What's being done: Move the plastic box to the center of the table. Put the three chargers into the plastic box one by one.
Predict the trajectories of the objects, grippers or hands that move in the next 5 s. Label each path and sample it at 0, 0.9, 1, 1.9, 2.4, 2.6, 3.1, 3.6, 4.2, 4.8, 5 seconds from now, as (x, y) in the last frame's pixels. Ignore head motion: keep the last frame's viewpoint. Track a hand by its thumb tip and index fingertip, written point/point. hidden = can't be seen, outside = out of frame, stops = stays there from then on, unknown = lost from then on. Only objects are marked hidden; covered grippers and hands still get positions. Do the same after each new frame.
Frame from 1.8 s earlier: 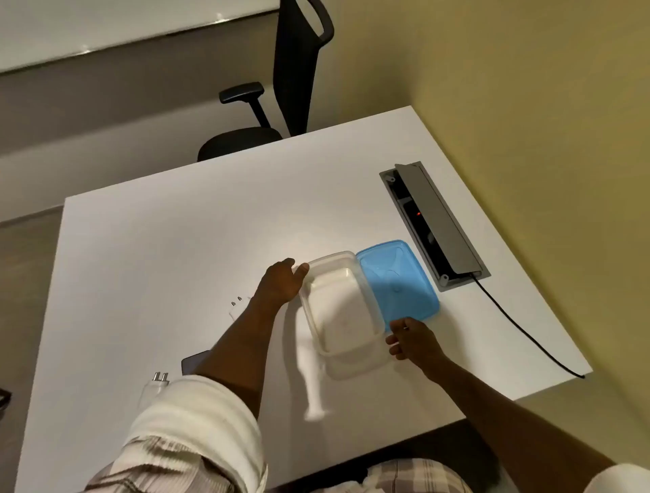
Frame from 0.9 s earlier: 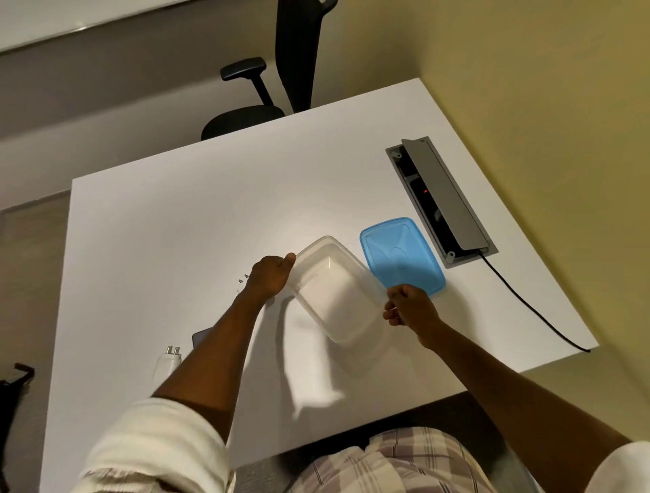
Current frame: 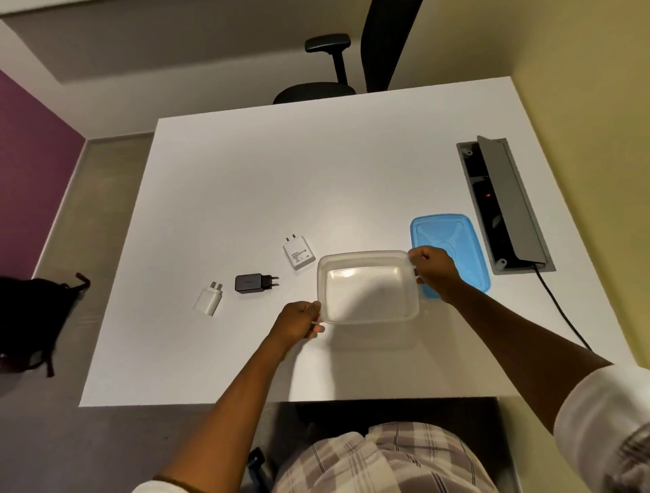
black charger: (253, 283) (253, 283) (253, 283) (244, 288) (250, 284) (249, 280) (319, 280) (340, 290) (334, 290) (326, 291) (326, 291)
left hand: (317, 303)/(320, 319) (259, 331)/(246, 314) stops
right hand: (415, 258)/(414, 266) (302, 260)/(295, 260) (282, 275)/(277, 274) (238, 291)/(245, 277) (244, 305)/(242, 279) (245, 304)/(239, 277) (314, 304)/(311, 273) (339, 307)/(334, 284) (332, 309)/(327, 285) (301, 260)/(300, 237) (285, 255)/(290, 236)

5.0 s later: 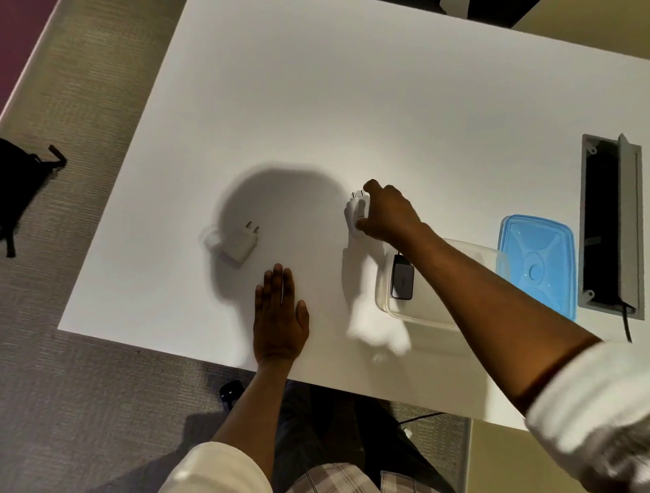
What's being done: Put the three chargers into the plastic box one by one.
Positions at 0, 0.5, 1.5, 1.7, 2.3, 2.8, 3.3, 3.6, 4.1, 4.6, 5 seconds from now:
large white charger: (360, 210) (352, 214) (429, 279) (428, 278) (430, 278) (434, 282) stops
small white charger: (241, 244) (241, 244) (241, 244) (241, 244) (241, 244) (241, 244) (237, 247) (238, 241) (262, 250) (310, 273) (395, 278)
left hand: (299, 303)/(282, 273) (298, 302)/(282, 272) (297, 303)/(283, 272) (297, 303)/(282, 272) (298, 303)/(282, 273) (271, 311)/(252, 281) (231, 302)/(209, 272) (216, 295)/(200, 268) (220, 296)/(203, 268) (296, 294)/(279, 265) (341, 287)/(326, 256)
right hand: (359, 218)/(368, 194) (353, 222)/(360, 199) (414, 300)/(440, 257) (413, 298)/(436, 263) (421, 291)/(440, 257) (317, 259)/(322, 240) (228, 258)/(249, 227) (217, 248)/(247, 222) (267, 269)/(260, 234) (306, 292)/(310, 253) (387, 296)/(405, 252)

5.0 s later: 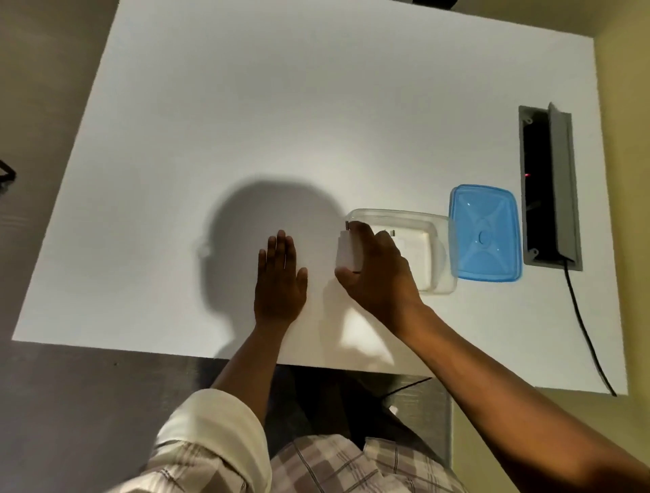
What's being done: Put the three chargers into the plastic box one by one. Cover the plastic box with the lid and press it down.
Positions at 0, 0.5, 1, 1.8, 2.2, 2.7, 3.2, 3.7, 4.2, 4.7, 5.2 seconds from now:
blue plastic lid: (484, 234) (484, 234) (484, 234) (484, 234) (484, 234) (484, 234) (484, 238) (484, 239) (504, 205) (473, 190) (414, 244)
small white charger: (346, 250) (409, 251) (410, 253) (416, 257) (416, 257) (416, 257) (416, 257) (416, 257) (416, 257) (416, 257) hidden
left hand: (302, 268)/(285, 240) (301, 270)/(285, 240) (301, 270)/(285, 240) (303, 267)/(284, 235) (339, 223)/(319, 187) (460, 198)/(451, 157) (479, 210)/(464, 193) (486, 200)/(468, 189) (506, 154)/(477, 159) (422, 134)/(418, 170) (371, 232)/(371, 209)
right hand: (338, 267)/(352, 224) (400, 268)/(418, 236) (400, 267)/(415, 240) (417, 247)/(429, 225) (485, 236)/(500, 221) (532, 267)/(542, 257) (517, 285)/(525, 281) (518, 274)/(518, 277) (555, 245)/(549, 247) (559, 214)/(548, 226) (462, 277)/(483, 264)

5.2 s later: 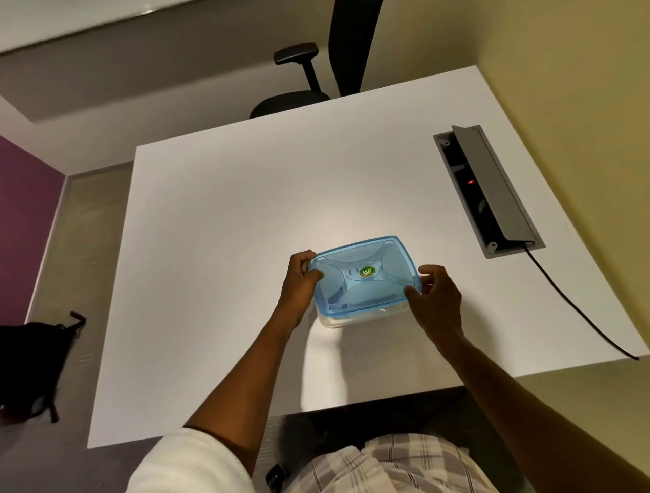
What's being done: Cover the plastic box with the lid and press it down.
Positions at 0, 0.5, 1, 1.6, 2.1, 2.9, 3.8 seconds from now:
left hand: (320, 277)/(317, 260) (325, 288)/(319, 263) (320, 288)/(315, 283) (321, 283)/(311, 272) (323, 290)/(316, 258) (356, 286)/(327, 258) (355, 284)/(327, 255)
right hand: (406, 289)/(420, 273) (402, 301)/(415, 286) (404, 290)/(415, 268) (398, 284)/(410, 259) (396, 284)/(409, 259) (395, 289)/(409, 263) (364, 276)/(379, 243)

